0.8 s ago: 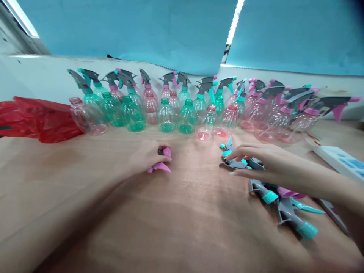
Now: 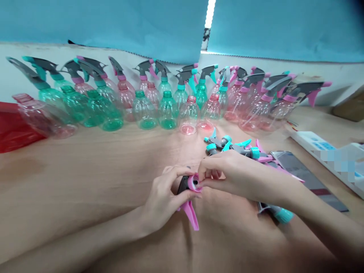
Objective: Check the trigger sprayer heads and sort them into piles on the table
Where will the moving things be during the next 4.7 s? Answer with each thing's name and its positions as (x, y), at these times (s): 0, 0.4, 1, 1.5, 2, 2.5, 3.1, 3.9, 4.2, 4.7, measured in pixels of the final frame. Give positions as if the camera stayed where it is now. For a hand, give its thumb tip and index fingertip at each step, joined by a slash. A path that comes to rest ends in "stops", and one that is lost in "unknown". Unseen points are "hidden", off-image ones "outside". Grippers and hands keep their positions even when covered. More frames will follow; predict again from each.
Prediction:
left hand: (197, 192)/(195, 177) (196, 193)/(194, 178) (193, 184)/(193, 179) (190, 184)/(193, 180) (190, 186)/(195, 181) (197, 188)/(194, 176) (199, 192)/(195, 176) stops
right hand: (205, 182)/(207, 186) (200, 188)/(204, 181) (197, 193)/(205, 184) (198, 187)/(204, 185) (207, 191)/(204, 197) (207, 181)/(217, 194) (200, 179)/(208, 185) (203, 183)/(207, 190) (203, 184)/(208, 189) (201, 184)/(201, 191)

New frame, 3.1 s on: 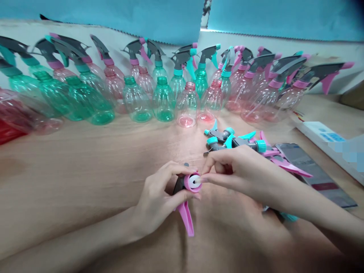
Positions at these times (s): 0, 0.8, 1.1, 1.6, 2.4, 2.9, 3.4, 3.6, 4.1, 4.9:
grey trigger sprayer head with pink collar: (186, 187) (184, 188) (183, 186) (185, 186) (217, 161) (234, 138) (236, 146) (249, 148) hidden hidden
grey trigger sprayer head with teal collar: (283, 215) (283, 215) (283, 215) (283, 215) (283, 215) (283, 215) (283, 215) (283, 215) (283, 215) (273, 199)
left hand: (199, 193)/(195, 176) (196, 193)/(194, 176) (196, 191)/(193, 174) (198, 191)/(193, 176) (225, 163)/(226, 149) (234, 135)/(232, 128) (235, 130)/(234, 129) (246, 137)/(244, 135) (244, 154)/(241, 139) (236, 165)/(233, 141)
right hand: (201, 179)/(210, 185) (204, 183)/(208, 191) (203, 184)/(210, 191) (201, 184)/(202, 193) (277, 146)/(263, 139) (302, 131)/(285, 122) (289, 138)/(276, 127) (293, 139)/(279, 125) (257, 149)/(246, 137) (257, 181)/(250, 153)

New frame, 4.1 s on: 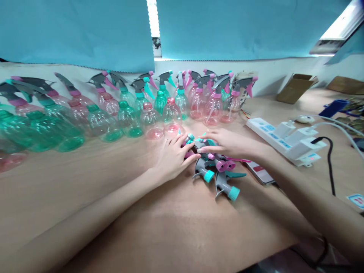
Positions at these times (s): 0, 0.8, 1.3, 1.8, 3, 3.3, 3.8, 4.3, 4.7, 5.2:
grey trigger sprayer head with pink collar: hidden hidden (178, 168) (169, 167) (168, 169) stops
grey trigger sprayer head with teal collar: (225, 185) (220, 189) (217, 186) (216, 185) (216, 185) (216, 186) (224, 187) (181, 216) (150, 201) (137, 188)
left hand: (198, 156)/(197, 145) (192, 167)/(189, 147) (189, 165)/(188, 154) (164, 145)/(165, 138) (166, 153)/(168, 144) (162, 167)/(167, 161) (164, 189)/(173, 184) (180, 234)/(169, 196) (148, 207)/(149, 183) (136, 193)/(133, 180)
right hand: (200, 151)/(198, 142) (206, 177)/(204, 155) (215, 194)/(213, 157) (206, 149)/(203, 141) (197, 140)/(197, 143) (218, 189)/(227, 185) (221, 201)/(226, 189) (176, 207)/(180, 206) (148, 186)/(153, 188) (155, 189)/(154, 165)

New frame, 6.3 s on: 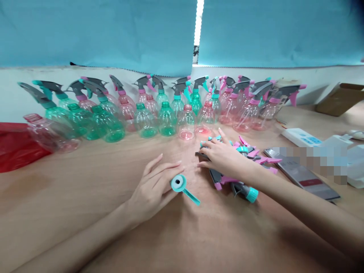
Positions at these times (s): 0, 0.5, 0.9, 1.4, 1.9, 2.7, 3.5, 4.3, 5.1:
grey trigger sprayer head with teal collar: (178, 184) (176, 179) (175, 182) (178, 185) (179, 187) (178, 187) (181, 186) (180, 186) (183, 191)
left hand: (178, 184)/(185, 173) (179, 180)/(181, 171) (179, 181)/(177, 174) (176, 180)/(179, 178) (175, 181)/(178, 181) (174, 179)/(176, 183) (179, 183)/(179, 189) (181, 184)/(182, 178) (185, 195)/(188, 184)
right hand: (197, 164)/(199, 155) (182, 172)/(184, 174) (183, 182)/(184, 183) (184, 186)/(182, 178) (185, 193)/(186, 185) (186, 191)/(186, 187) (191, 193)/(181, 199) (195, 187)/(190, 184) (189, 179)/(191, 181)

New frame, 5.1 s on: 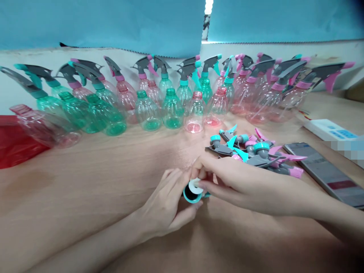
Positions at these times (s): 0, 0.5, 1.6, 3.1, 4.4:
grey trigger sprayer head with teal collar: (192, 193) (187, 186) (188, 188) (186, 186) (175, 173)
left hand: (196, 199)/(199, 186) (199, 196)/(191, 178) (201, 202)/(191, 183) (200, 201)/(194, 181) (179, 177)/(181, 165)
right hand: (202, 183)/(205, 187) (197, 189)/(201, 184) unknown

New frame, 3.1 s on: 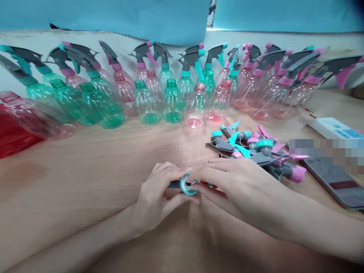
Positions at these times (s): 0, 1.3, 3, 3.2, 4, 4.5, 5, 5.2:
grey trigger sprayer head with teal collar: (222, 145) (222, 145) (227, 145) (225, 142) (193, 143) (192, 159) (201, 167) (200, 169)
grey trigger sprayer head with teal collar: (185, 184) (174, 169) (125, 154) stops
left hand: (200, 199)/(194, 178) (178, 173)/(180, 161) (230, 136)/(210, 133) (230, 136)/(211, 131) (191, 133)/(188, 132) (199, 164)/(195, 149) (201, 170)/(208, 154) (204, 174)/(208, 154)
right hand: (203, 189)/(190, 188) (199, 181)/(190, 178) (250, 185)/(237, 173) (249, 185)/(238, 164) (218, 181)/(219, 181) (232, 179)/(229, 177) (222, 167)/(234, 172) (222, 166)/(232, 171)

